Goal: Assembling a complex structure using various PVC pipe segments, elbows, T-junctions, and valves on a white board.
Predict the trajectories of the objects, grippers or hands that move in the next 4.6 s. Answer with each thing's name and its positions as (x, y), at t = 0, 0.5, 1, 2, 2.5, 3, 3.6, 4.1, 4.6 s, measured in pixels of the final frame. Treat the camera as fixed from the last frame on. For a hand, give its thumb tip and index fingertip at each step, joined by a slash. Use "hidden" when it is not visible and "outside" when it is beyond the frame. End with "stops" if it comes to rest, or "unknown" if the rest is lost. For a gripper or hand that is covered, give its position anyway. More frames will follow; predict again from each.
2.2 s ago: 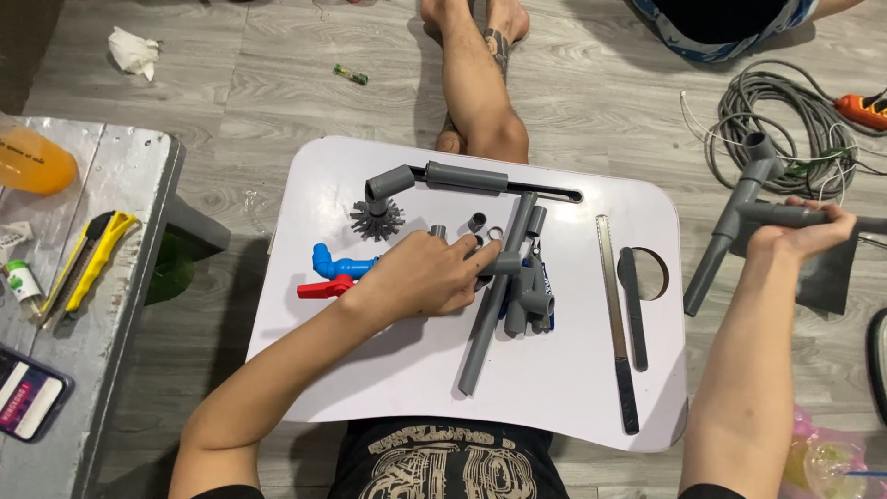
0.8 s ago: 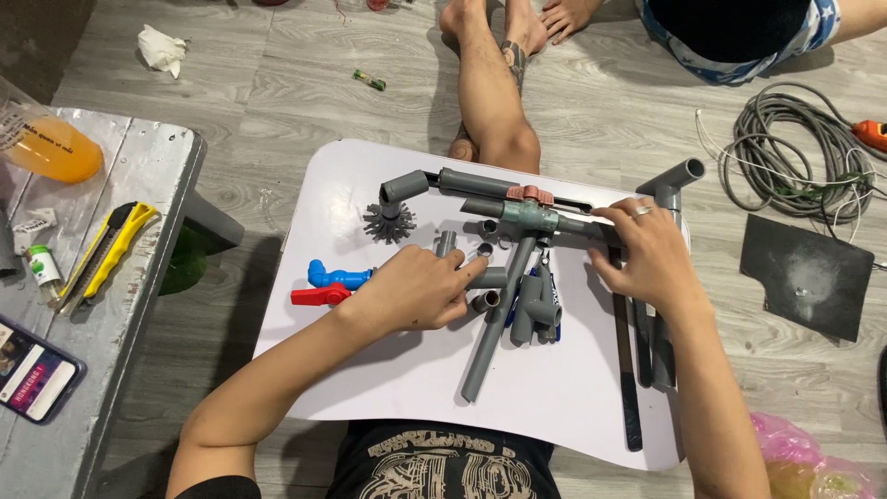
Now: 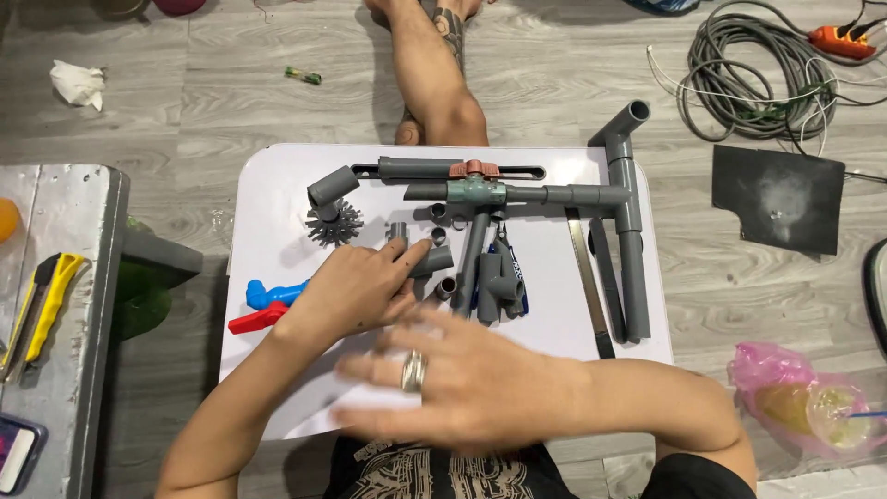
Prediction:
blue faucet with red handle: (277, 297) (277, 297) (277, 297) (312, 269) (320, 291) (339, 289) (332, 300) (319, 265) (325, 261)
medium straight gray pipe: (434, 259) (434, 259) (434, 259) (456, 268) (446, 287) (464, 300) (459, 306) (539, 223) (528, 256)
gray T-junction fitting: (398, 233) (398, 233) (398, 233) (388, 245) (387, 250) (378, 254) (386, 257) (379, 240) (385, 241)
left hand: (412, 281)/(423, 239) (408, 285)/(431, 239) (404, 285)/(427, 238) (448, 279)/(421, 246) (458, 294)/(422, 265) (465, 302)/(444, 276) (463, 320)/(421, 292) (419, 285)/(428, 250) (421, 275)/(430, 246)

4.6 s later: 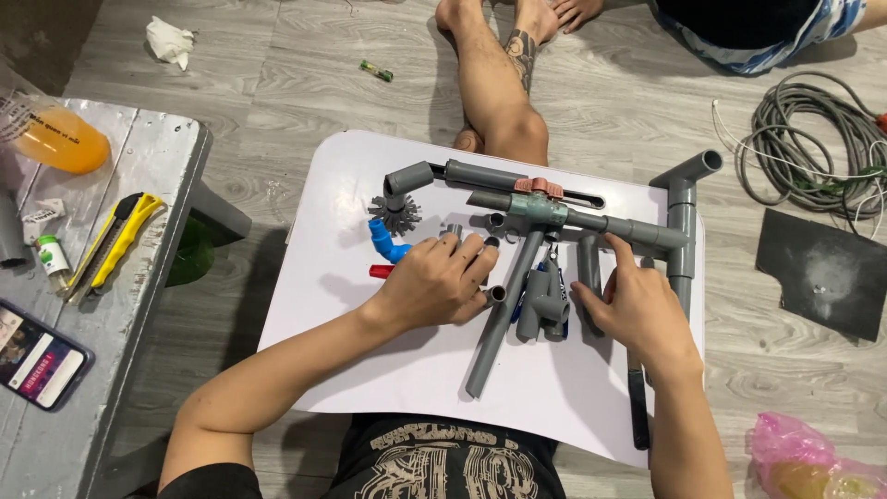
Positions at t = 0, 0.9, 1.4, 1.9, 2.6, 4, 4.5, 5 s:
blue faucet with red handle: (389, 248) (555, 314) (557, 301) (538, 307) (534, 308) (550, 302) (554, 299) (583, 316)
medium straight gray pipe: (590, 281) (574, 261) stops
gray threaded elbow fitting: hidden (516, 336) (507, 287) (500, 287) (497, 292) (497, 284) (480, 297) (505, 289)
left hand: (475, 280)/(491, 254) (509, 365)/(500, 374) (497, 276)/(512, 261) (502, 298)/(516, 257) (506, 314)/(515, 277) (495, 288)/(505, 241) (506, 302)/(513, 272) (506, 306)/(512, 266)
right hand: (582, 289)/(612, 240) (555, 353)/(572, 266) (533, 320)/(553, 291) (544, 304)/(547, 295) (561, 318)/(548, 315) (568, 327)/(549, 305) (570, 304)/(553, 303) (554, 314)/(533, 309)

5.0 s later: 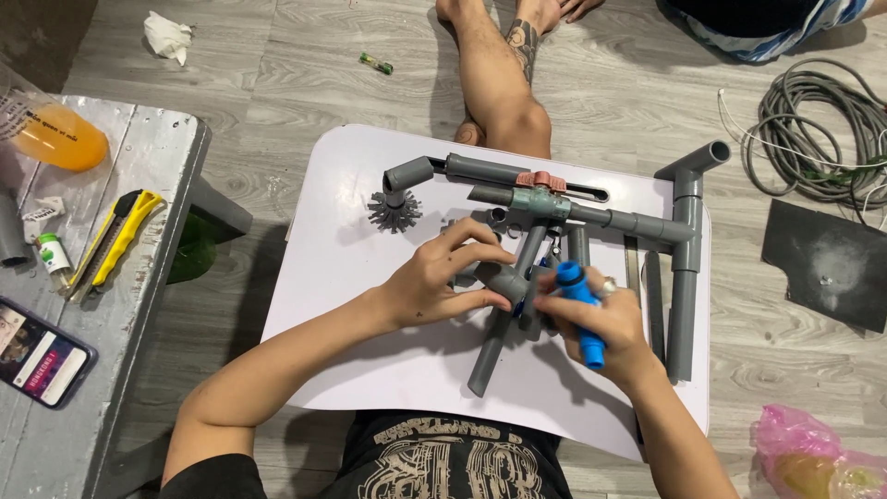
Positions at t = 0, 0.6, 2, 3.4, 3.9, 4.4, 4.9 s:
blue faucet with red handle: (582, 312) (577, 328) (581, 314) (557, 308) (558, 306) (553, 317) (558, 321)
gray threaded elbow fitting: (504, 283) (519, 306) (607, 259) stops
left hand: (506, 300)/(511, 259) (525, 323)/(519, 294) (512, 290)/(519, 262) (515, 311)/(526, 299) (518, 304)/(523, 278) (516, 319)/(519, 297) (514, 325)/(519, 308)
right hand: (555, 308)/(533, 303) (530, 342)/(531, 336) (563, 322)/(580, 314) (553, 323)/(548, 285) (544, 311)/(552, 290) (536, 326)/(546, 302) (541, 339)/(545, 304)

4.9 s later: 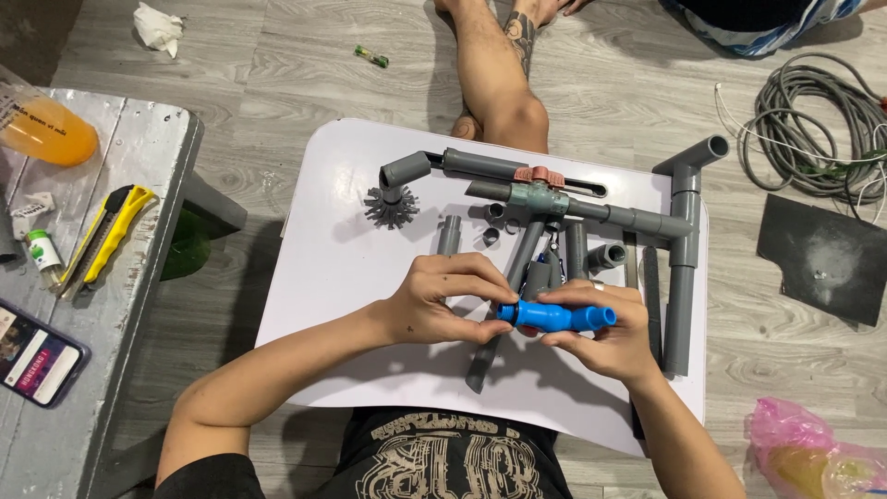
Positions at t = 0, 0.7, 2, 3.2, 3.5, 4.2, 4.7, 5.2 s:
gray pipe frame with two T-junctions: (683, 230) (683, 230) (683, 230) (683, 230) (683, 230) (683, 230) (682, 231) (710, 224)
blue faucet with red handle: (556, 317) (587, 277) (542, 290) (648, 286) (625, 299) (619, 303) stops
left hand: (512, 322)/(516, 305) (483, 257)/(512, 257) (509, 292)/(509, 275) (505, 282)/(499, 259) (506, 293)/(500, 271) (498, 266)/(489, 267) (490, 250)/(486, 252) (486, 252)/(489, 241)
right hand: (538, 336)/(542, 301) (569, 286)/(602, 268) (539, 306)/(568, 257) (643, 270)/(657, 238) (617, 287)/(635, 250) (662, 245)/(675, 216) (660, 256)/(702, 225) (694, 246)/(727, 212)

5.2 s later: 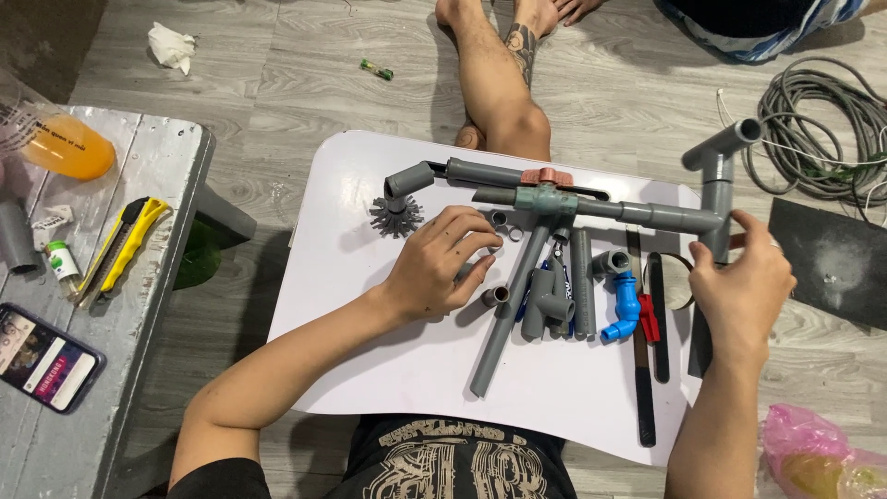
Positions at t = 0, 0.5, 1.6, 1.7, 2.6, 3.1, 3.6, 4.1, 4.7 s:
gray pipe frame with two T-junctions: (714, 225) (762, 203) (776, 211) (778, 207) (769, 205) (740, 205) (704, 218) (652, 239) (641, 241)
green valve with salmon-red handle: (545, 200) (546, 208) (516, 224) (510, 226) (515, 244) stops
stepped gray pipe with couplers: (636, 213) (665, 206) (647, 220) (649, 208) (661, 199) (635, 204) (598, 227) (545, 255) (541, 255)
left hand: (492, 255)/(495, 244) (484, 234)/(487, 229) (492, 243)/(479, 210) (448, 207)/(476, 208) (471, 255)/(473, 232) (479, 259)/(477, 232) (505, 267)/(496, 223) (509, 283)/(477, 257) (505, 284)/(473, 267)
right hand: (700, 248)/(732, 213) (739, 228)/(798, 201) (746, 233)/(793, 202) (747, 229)/(794, 198) (738, 226)/(778, 200) (714, 227)/(750, 196) (678, 244)/(719, 211) (636, 260)/(664, 221) (624, 260)/(650, 217)

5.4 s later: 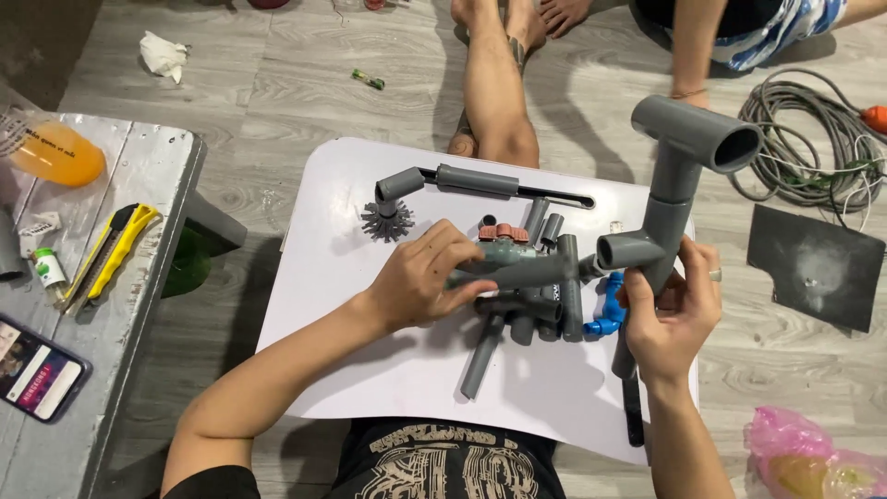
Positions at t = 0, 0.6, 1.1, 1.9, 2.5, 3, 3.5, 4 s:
gray pipe frame with two T-junctions: (657, 249) (641, 243) (639, 241) (641, 237) (610, 254) (566, 321) (547, 330) (560, 313)
stepped gray pipe with couplers: (520, 273) (452, 358) (468, 367) stops
left hand: (497, 284)/(479, 262) (499, 336)/(507, 300) (498, 317)/(493, 295) (493, 314)/(481, 292) (494, 291)/(500, 266) (493, 315)/(503, 276) (500, 332)/(508, 312) (505, 319)/(492, 301)
right hand: (639, 268)/(669, 232) (627, 261)/(661, 222) (626, 260)/(660, 221) (629, 257)/(658, 216) (605, 278)/(617, 236) (562, 342)/(540, 284) (533, 347)/(530, 312) (542, 323)/(550, 295)

